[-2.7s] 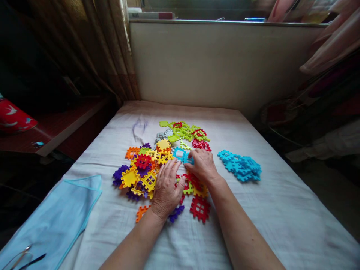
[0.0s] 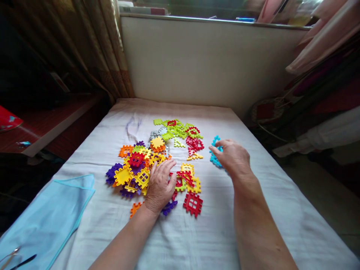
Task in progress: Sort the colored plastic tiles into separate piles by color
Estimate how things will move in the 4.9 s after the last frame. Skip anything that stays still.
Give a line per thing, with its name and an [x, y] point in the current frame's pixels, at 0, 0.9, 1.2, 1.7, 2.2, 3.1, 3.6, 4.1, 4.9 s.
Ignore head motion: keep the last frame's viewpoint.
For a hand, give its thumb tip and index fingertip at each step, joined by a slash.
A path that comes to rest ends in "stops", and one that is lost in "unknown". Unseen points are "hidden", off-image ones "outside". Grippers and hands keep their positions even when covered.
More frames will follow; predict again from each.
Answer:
bunch of blue tiles: [217, 160] [223, 143] [218, 128] [222, 132] stops
bunch of mixed colored tiles: [159, 160] [159, 160] [159, 160] [159, 157] [154, 161] [158, 175] [162, 181] [164, 179] [159, 172]
lime green square frame tile: [180, 183] [180, 183] [180, 183] [180, 183] [180, 183] [180, 183] [180, 183] [205, 193] [207, 198]
left hand: [174, 174]/[177, 163] [174, 174]/[177, 164] [173, 175]/[177, 165] [172, 174]/[176, 164] [165, 170]/[164, 155] [164, 169]/[160, 154] [165, 177]/[156, 160] [186, 215]/[184, 191] [169, 214]/[174, 199]
right hand: [210, 147]/[213, 149] [215, 145]/[230, 136] [214, 129]/[228, 124] [187, 128]/[186, 125] [175, 125]/[174, 125] [160, 151]/[161, 146] [207, 175]/[206, 166] [211, 187]/[205, 178] [214, 199]/[206, 185]

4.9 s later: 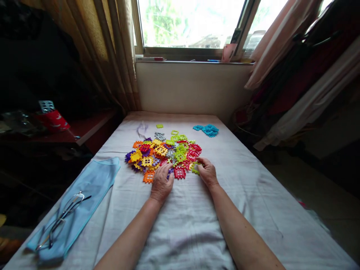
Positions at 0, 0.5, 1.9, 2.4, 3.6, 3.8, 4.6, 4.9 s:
lime green square frame tile: [196, 167] [197, 169] [216, 166] [217, 167] [217, 167] hidden hidden hidden
lime green tile: hidden hidden hidden [182, 155] [222, 162] [217, 166] [218, 169] [218, 169]
left hand: [171, 173]/[173, 164] [165, 172]/[165, 164] [167, 169]/[172, 166] [165, 169]/[170, 167] [165, 170]/[169, 168] [164, 170]/[169, 168] [161, 171]/[167, 170] [161, 171]/[167, 169]
right hand: [200, 166]/[195, 159] [202, 166]/[197, 160] [214, 168]/[218, 162] [189, 165]/[188, 158] [224, 162]/[225, 160] [221, 165]/[221, 162] [204, 163]/[201, 158] [171, 164]/[171, 156]

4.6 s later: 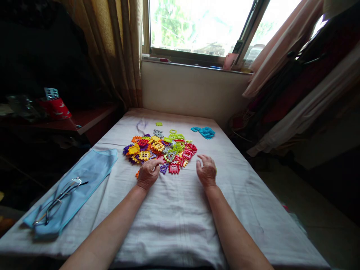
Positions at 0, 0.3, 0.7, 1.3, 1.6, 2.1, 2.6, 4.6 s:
lime green open frame tile: [169, 157] [168, 156] [170, 158] [169, 154] [198, 154] [210, 165] [212, 165] hidden
lime green lattice tile: hidden hidden hidden hidden [177, 148] [177, 148] [177, 148] [212, 160]
left hand: [157, 165]/[163, 164] [157, 165]/[162, 164] [156, 164]/[161, 163] [155, 163]/[160, 162] [155, 163]/[160, 162] [155, 163]/[160, 162] [155, 163]/[160, 162] [166, 169]/[168, 165]
right hand: [198, 160]/[196, 156] [167, 159]/[167, 152] [170, 165]/[172, 162] [168, 158]/[168, 158] [196, 158]/[195, 157] [213, 165]/[212, 164] [184, 159]/[185, 154] [219, 157]/[218, 158]

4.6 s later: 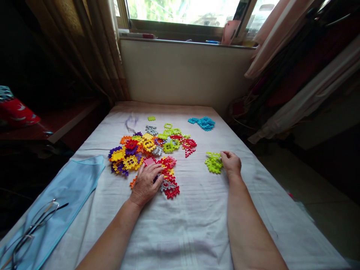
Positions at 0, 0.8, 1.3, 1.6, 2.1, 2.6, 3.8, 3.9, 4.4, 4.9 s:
lime green window tile: [170, 147] [168, 147] [175, 145] [205, 152] [206, 152] [214, 149] hidden hidden hidden hidden
lime green window tile: hidden hidden hidden [175, 146] [175, 146] [175, 146] [209, 147] stops
right hand: [221, 152]/[220, 153] [173, 152]/[168, 145] [176, 150]/[175, 143] [205, 155]/[206, 149] [203, 153]/[203, 148] [189, 147]/[187, 145] [216, 149]/[215, 149] [215, 150]/[215, 150] [186, 146]/[184, 146] [176, 148]/[178, 147]

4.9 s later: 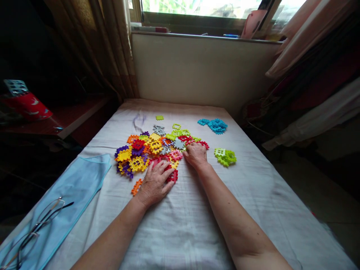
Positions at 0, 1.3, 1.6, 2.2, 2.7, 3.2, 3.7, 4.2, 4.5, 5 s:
lime green tile: [185, 149] [227, 155] [225, 155] [227, 155] hidden hidden hidden hidden hidden hidden
gray solid square tile: [179, 144] [179, 144] [179, 144] [191, 153] [185, 159] [183, 180] stops
red square frame tile: hidden hidden hidden [186, 142] [186, 142] [188, 146] [190, 166] [194, 164] stops
lime green triangular tile: hidden hidden hidden hidden hidden hidden [188, 145] [189, 145] [210, 146] [225, 151]
left hand: [172, 182]/[175, 171] [172, 181]/[175, 170] [172, 182]/[174, 171] [172, 182]/[174, 169] [170, 182]/[171, 162] [171, 183]/[173, 165] stops
right hand: [184, 151]/[187, 150] [236, 155]/[233, 155] [232, 151]/[229, 150] [190, 149]/[193, 144] [185, 154]/[184, 148] [191, 147]/[189, 144] [188, 152]/[186, 154] [190, 148]/[188, 148] [210, 147]/[209, 147] [232, 152]/[229, 152]

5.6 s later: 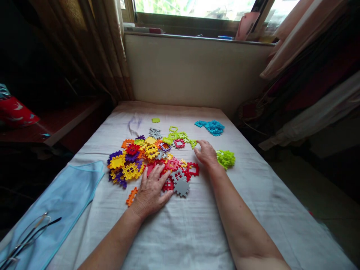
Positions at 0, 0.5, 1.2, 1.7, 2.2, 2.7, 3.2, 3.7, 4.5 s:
lime green triangular tile: [193, 143] [194, 144] [218, 150] hidden hidden hidden hidden hidden hidden
red round-hole tile: [179, 143] [179, 143] [179, 143] [179, 143] [179, 146] [179, 160] stops
lime green solid tile: [168, 140] [168, 140] [168, 140] [168, 140] [168, 140] [168, 140] [170, 138] [215, 152] [218, 156]
left hand: [170, 190]/[172, 171] [170, 190]/[172, 172] [170, 190]/[172, 172] [170, 190]/[172, 172] [170, 191]/[172, 172] [170, 191]/[172, 172] [169, 191]/[171, 172] [170, 190]/[172, 172] [159, 172]/[162, 165]
right hand: [196, 148]/[196, 142] [193, 146]/[195, 145] [224, 149]/[220, 146] [199, 147]/[192, 143] [183, 151]/[179, 149] [185, 147]/[179, 146] [172, 142]/[172, 143] [219, 149]/[217, 148] [195, 162]/[191, 162]

